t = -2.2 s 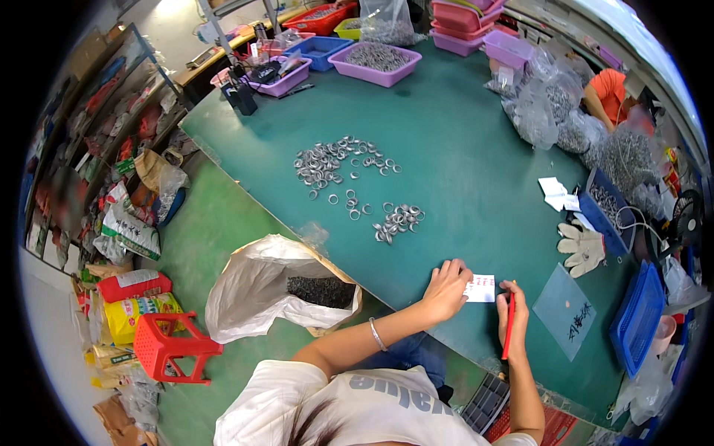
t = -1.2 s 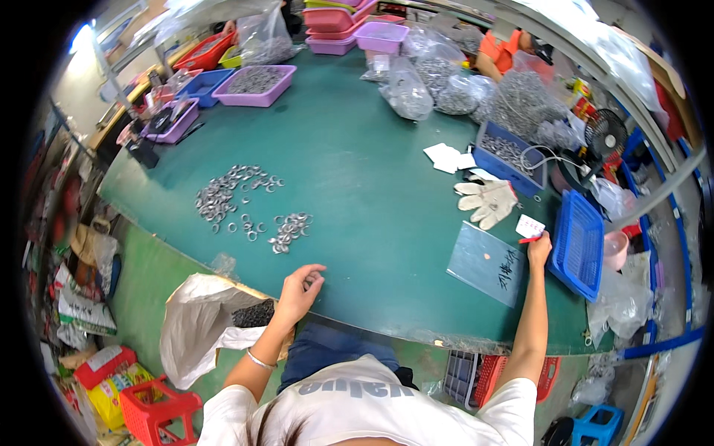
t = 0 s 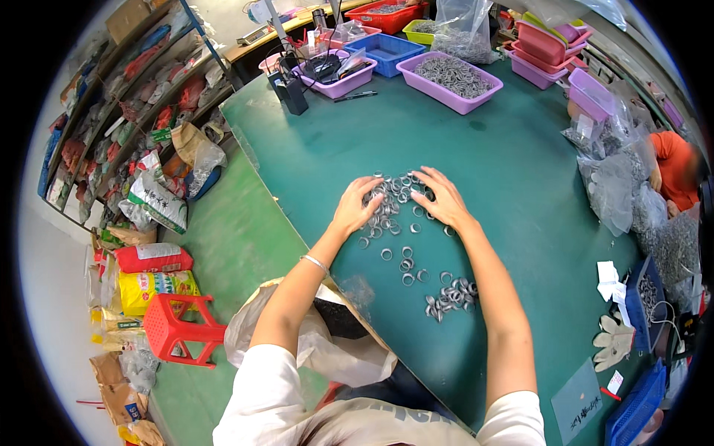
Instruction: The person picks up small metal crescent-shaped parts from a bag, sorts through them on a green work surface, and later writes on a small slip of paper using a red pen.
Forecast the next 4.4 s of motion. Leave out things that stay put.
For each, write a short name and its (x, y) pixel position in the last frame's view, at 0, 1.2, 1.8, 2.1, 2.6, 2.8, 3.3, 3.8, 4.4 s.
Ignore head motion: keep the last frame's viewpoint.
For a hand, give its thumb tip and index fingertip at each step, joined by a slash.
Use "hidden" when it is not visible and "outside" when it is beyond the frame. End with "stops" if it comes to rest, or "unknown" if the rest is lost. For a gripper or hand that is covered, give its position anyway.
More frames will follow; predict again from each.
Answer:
pile of metal crescent rings: (393, 201) (438, 280) (444, 282) (442, 275) (445, 281) stops
metal crescent ring: hidden hidden hidden hidden hidden (464, 266) (450, 353) (484, 383) (650, 299)
left hand: (380, 197)/(379, 182) (401, 184)/(402, 172) (442, 254)/(447, 243) (394, 289)/(401, 272) (393, 389)/(396, 374) (393, 388)/(395, 372) (435, 364)/(440, 347) (470, 380)/(477, 373) (447, 354)/(455, 346)
right hand: (413, 199)/(417, 178) (414, 184)/(415, 169) (462, 277)/(460, 253) (475, 296)/(481, 271) (454, 265)/(451, 252) (466, 267)/(463, 258) (457, 353)/(451, 341) (485, 384)/(487, 375) (648, 299)/(646, 296)

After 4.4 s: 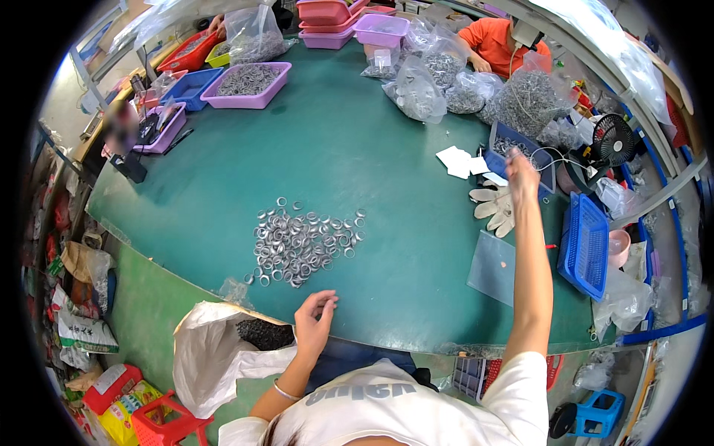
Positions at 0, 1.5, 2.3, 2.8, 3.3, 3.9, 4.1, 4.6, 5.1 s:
left hand: (336, 302)/(337, 291) (331, 343)/(336, 331) (309, 318)/(322, 312) (252, 342)/(245, 333) (322, 322)/(333, 311) (250, 346)/(244, 334) (266, 344)/(256, 329) (303, 327)/(312, 315) (245, 346)/(237, 334)
right hand: (512, 155)/(509, 155) (364, 231)/(348, 219) (332, 297)/(325, 291) (359, 257)/(359, 243) (341, 305)/(343, 294) (351, 263)/(357, 258) (326, 262)/(328, 255) (311, 317)/(312, 312) (335, 258)/(338, 253)

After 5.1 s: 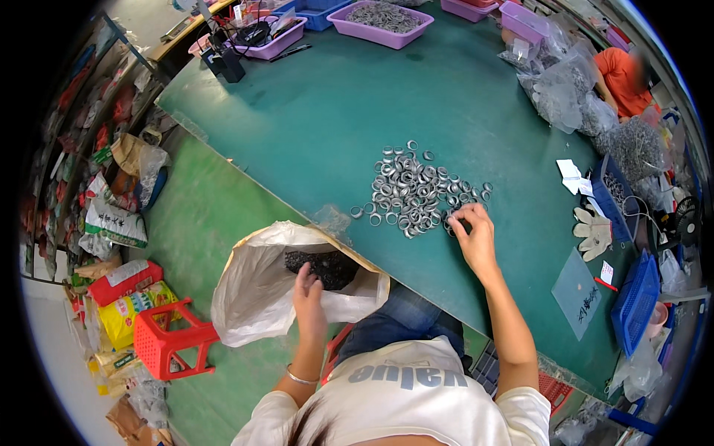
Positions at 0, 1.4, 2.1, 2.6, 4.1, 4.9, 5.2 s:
left hand: (314, 282)/(308, 267) (383, 291)/(386, 274) (405, 286)/(416, 274) (340, 283)/(340, 266) (322, 283)/(318, 280) (335, 283)/(330, 268) (336, 287)/(324, 275)
right hand: (452, 221)/(456, 217) (456, 226)/(463, 222) (446, 210)/(450, 209) (440, 211)/(438, 202) (440, 225)/(439, 218) (433, 232)/(434, 225) (436, 229)/(439, 225)

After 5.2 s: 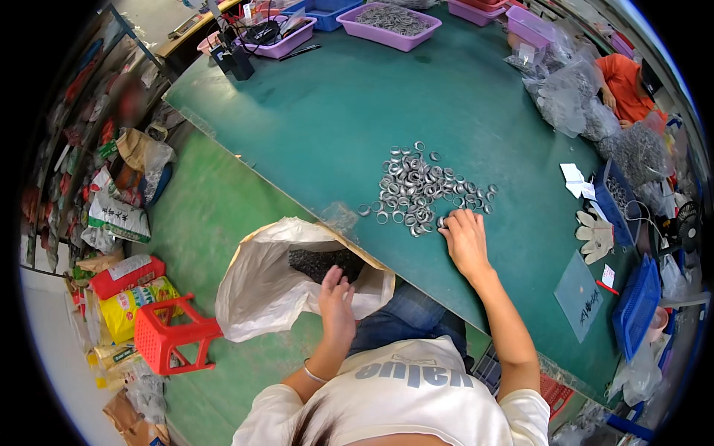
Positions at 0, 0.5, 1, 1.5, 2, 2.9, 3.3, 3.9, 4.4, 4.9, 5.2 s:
left hand: (341, 283)/(329, 272) (379, 283)/(392, 274) (341, 282)/(335, 264) (363, 283)/(368, 267) (376, 283)/(396, 277) (343, 280)/(347, 267) (368, 285)/(372, 271) (386, 285)/(399, 273) (378, 284)/(388, 271) (362, 282)/(366, 266) (381, 282)/(391, 270)
right hand: (442, 229)/(445, 225) (407, 287)/(411, 275) (433, 242)/(437, 237) (428, 233)/(433, 229) (395, 301)/(396, 292) (414, 234)/(416, 230) (414, 229)/(419, 223) (428, 224)/(434, 216) (419, 242)/(423, 232) (422, 246)/(426, 241) (426, 225)/(428, 223)

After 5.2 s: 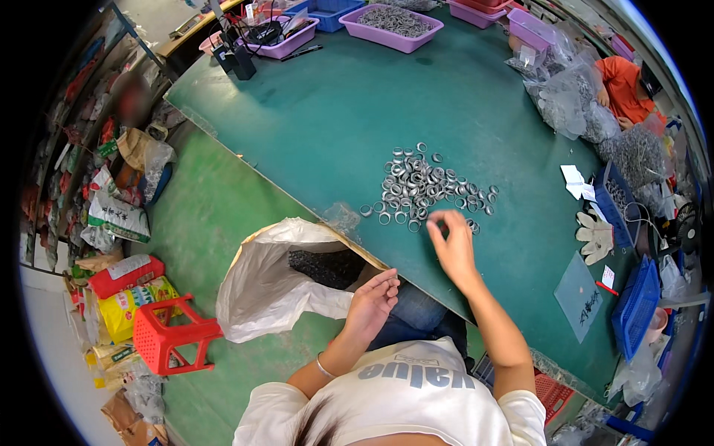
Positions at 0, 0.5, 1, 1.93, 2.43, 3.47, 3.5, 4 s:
left hand: (384, 282)/(394, 270) (394, 285)/(401, 273) (375, 282)/(382, 268) (401, 285)/(414, 275) (405, 287)/(418, 279) (404, 290)/(414, 278) (405, 290)/(415, 278) (408, 277)/(419, 270)
right hand: (431, 226)/(432, 224) (435, 235)/(428, 237) (432, 209)/(438, 192) (415, 286)/(416, 283) (439, 224)/(444, 223) (440, 253)/(439, 246) (453, 233)/(451, 224) (420, 287)/(420, 284)

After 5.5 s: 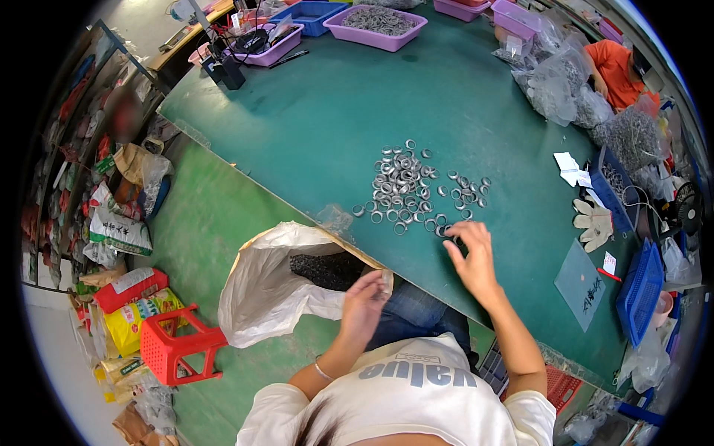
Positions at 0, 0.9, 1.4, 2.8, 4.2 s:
metal crescent ring: hidden (435, 237) (412, 285) (433, 283) hidden
left hand: (375, 287)/(378, 270) (396, 293)/(406, 279) (404, 275)/(418, 254) (435, 288)/(440, 249) (418, 285)/(423, 262)
right hand: (444, 248)/(447, 238) (437, 248)/(439, 243) (467, 246)/(472, 234) (440, 290)/(448, 270) (571, 198)/(572, 191)

